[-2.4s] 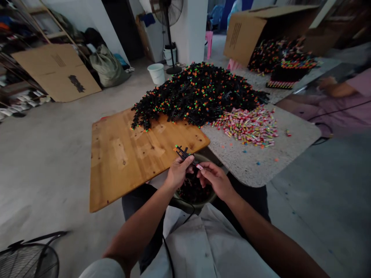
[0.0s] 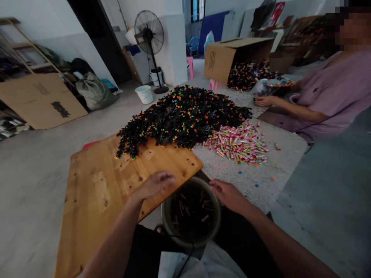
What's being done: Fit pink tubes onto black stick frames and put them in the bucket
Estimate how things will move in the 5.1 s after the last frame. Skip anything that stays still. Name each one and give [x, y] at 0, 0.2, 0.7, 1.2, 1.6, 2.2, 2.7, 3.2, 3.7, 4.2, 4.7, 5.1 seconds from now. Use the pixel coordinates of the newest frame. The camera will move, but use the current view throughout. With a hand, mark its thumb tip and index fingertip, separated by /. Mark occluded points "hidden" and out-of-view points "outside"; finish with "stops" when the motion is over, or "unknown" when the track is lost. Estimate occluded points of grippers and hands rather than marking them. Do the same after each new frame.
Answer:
black stick frame: hidden hidden [166, 152] [173, 193] [173, 193] [176, 193] [179, 195] [182, 194] [186, 194] hidden hidden hidden
pink tube: hidden hidden [219, 152] [186, 180] [185, 188] [189, 188] [190, 192] [188, 190] [189, 190] hidden hidden hidden
black stick frame: hidden hidden hidden hidden hidden hidden hidden hidden hidden hidden [187, 146] [180, 172]
pink tube: hidden hidden hidden hidden hidden hidden hidden hidden hidden hidden [216, 157] [195, 171]
left hand: [174, 180]/[175, 185] [179, 145]/[180, 139] [171, 152]/[169, 152] [179, 187]/[183, 181] [180, 194]/[184, 191] [183, 193]/[186, 187] [185, 198]/[190, 195] [187, 197]/[191, 192] [192, 194]/[190, 197] [187, 161]/[188, 161] [190, 147]/[189, 145] [183, 181]/[183, 168]
right hand: [211, 187]/[208, 185] [222, 153]/[222, 152] [220, 155]/[221, 154] [191, 185]/[189, 183] [190, 191]/[188, 189] [190, 189]/[193, 191] [192, 189]/[193, 191] [190, 186]/[189, 187] [191, 182]/[194, 187] [219, 162]/[218, 161] [219, 157]/[219, 158] [193, 173]/[193, 173]

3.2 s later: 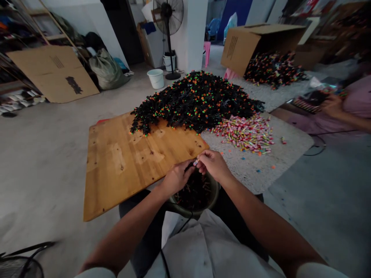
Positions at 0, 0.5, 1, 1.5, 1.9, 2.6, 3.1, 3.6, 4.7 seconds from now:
black stick frame: hidden hidden hidden [196, 130] [190, 149] [190, 161] [192, 161] [192, 164] [193, 165]
pink tube: hidden hidden hidden [223, 143] [203, 148] [204, 155] [205, 157] [205, 162] [206, 161]
left hand: [194, 168]/[197, 165] [198, 168]/[195, 172] [196, 142]/[196, 143] [199, 131]/[198, 129] [192, 155]/[192, 146] [195, 160]/[198, 155] [195, 160]/[199, 156] [197, 165]/[201, 166] [197, 166]/[201, 166]
right hand: [198, 159]/[197, 160] [199, 158]/[200, 162] [225, 147]/[223, 147] [225, 143]/[225, 144] [202, 148]/[201, 150] [204, 155]/[200, 156] [203, 159]/[201, 158] [204, 163]/[202, 163] [204, 162]/[202, 162]

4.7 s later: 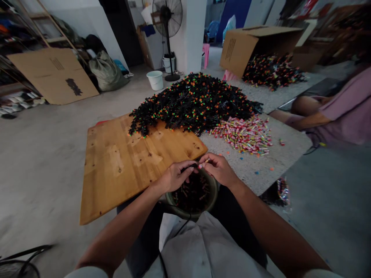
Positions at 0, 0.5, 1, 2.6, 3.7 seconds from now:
pink tube: [203, 163] [200, 161] [197, 167] hidden hidden
black stick frame: hidden hidden hidden [178, 145] [179, 153]
pink tube: hidden hidden hidden [205, 150] [198, 156]
pink tube: hidden hidden hidden [213, 144] [212, 160]
left hand: [195, 168]/[198, 168] [195, 169]/[199, 165] [195, 171]/[193, 177] [188, 146]/[186, 147] [192, 155]/[189, 154]
right hand: [201, 164]/[200, 164] [199, 161]/[197, 163] [197, 167]/[194, 168] [203, 149]/[205, 149] [200, 157]/[200, 157]

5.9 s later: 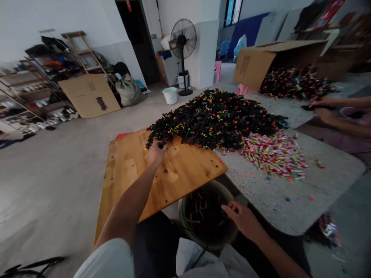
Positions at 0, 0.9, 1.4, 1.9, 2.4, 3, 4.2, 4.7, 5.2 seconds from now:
black stick frame: [160, 144] [213, 194] [215, 195] [215, 197] [215, 198] [213, 197] hidden hidden hidden
pink tube: [224, 207] [229, 194] [228, 194] [228, 194] [228, 197] [221, 196] hidden hidden hidden
black stick frame: hidden hidden hidden hidden hidden hidden [163, 146] [169, 165] [169, 175]
pink tube: hidden hidden hidden hidden hidden hidden hidden [218, 151] [229, 169]
left hand: [168, 148]/[165, 146] [220, 201]/[224, 189] [223, 200]/[228, 190] [222, 201]/[227, 192] [225, 204]/[231, 199] [220, 199]/[212, 201] [166, 150]/[163, 151] [169, 169]/[165, 169] unknown
right hand: [223, 203]/[230, 214] [233, 188]/[227, 192] [230, 187]/[225, 194] [230, 186]/[226, 195] [228, 186]/[228, 198] [226, 184]/[221, 194] [224, 153]/[230, 155] [219, 152]/[225, 154] [227, 168]/[230, 173]

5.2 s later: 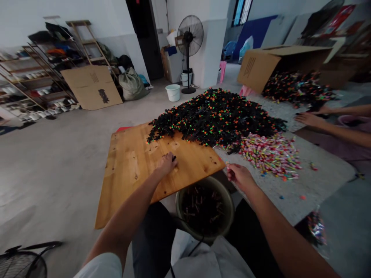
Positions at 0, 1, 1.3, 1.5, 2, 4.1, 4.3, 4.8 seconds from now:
black stick frame: [169, 168] [171, 200] [158, 212] [158, 211] [196, 193] hidden hidden hidden
pink tube: [227, 165] [180, 194] [159, 206] [165, 207] [205, 190] hidden hidden hidden
black stick frame: hidden hidden hidden hidden hidden [201, 156] [201, 159] [194, 163]
pink tube: hidden hidden hidden hidden hidden [231, 175] [220, 170] [214, 171]

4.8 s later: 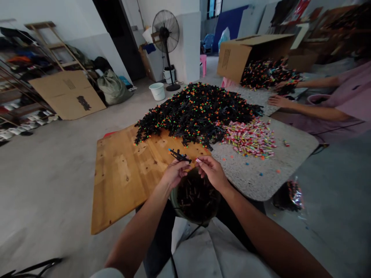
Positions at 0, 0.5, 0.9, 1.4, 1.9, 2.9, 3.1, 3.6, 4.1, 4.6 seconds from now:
black stick frame: [180, 157] [185, 158] [186, 158] [186, 159] [191, 171] hidden hidden hidden hidden hidden
pink tube: [198, 161] [200, 161] [202, 162] [201, 165] [205, 173] hidden hidden hidden hidden hidden
black stick frame: hidden hidden hidden hidden hidden [207, 143] [205, 143] [199, 152] [194, 158] [198, 160]
pink tube: hidden hidden hidden hidden hidden [232, 151] [228, 149] [210, 152] [205, 158] [209, 163]
left hand: [189, 164]/[187, 158] [195, 164]/[194, 162] [196, 165]/[195, 163] [197, 165]/[196, 164] [202, 178]/[203, 175] [209, 148]/[208, 145] [209, 147]/[208, 146] [209, 155]/[206, 155] [193, 158]/[198, 155] [199, 162]/[202, 154]
right hand: [198, 161]/[197, 160] [201, 162]/[199, 162] [202, 162]/[202, 162] [202, 164]/[201, 166] [208, 171]/[206, 173] [233, 152]/[234, 149] [227, 151]/[226, 151] [209, 152]/[209, 153] [204, 159]/[204, 160] [205, 164]/[205, 163]

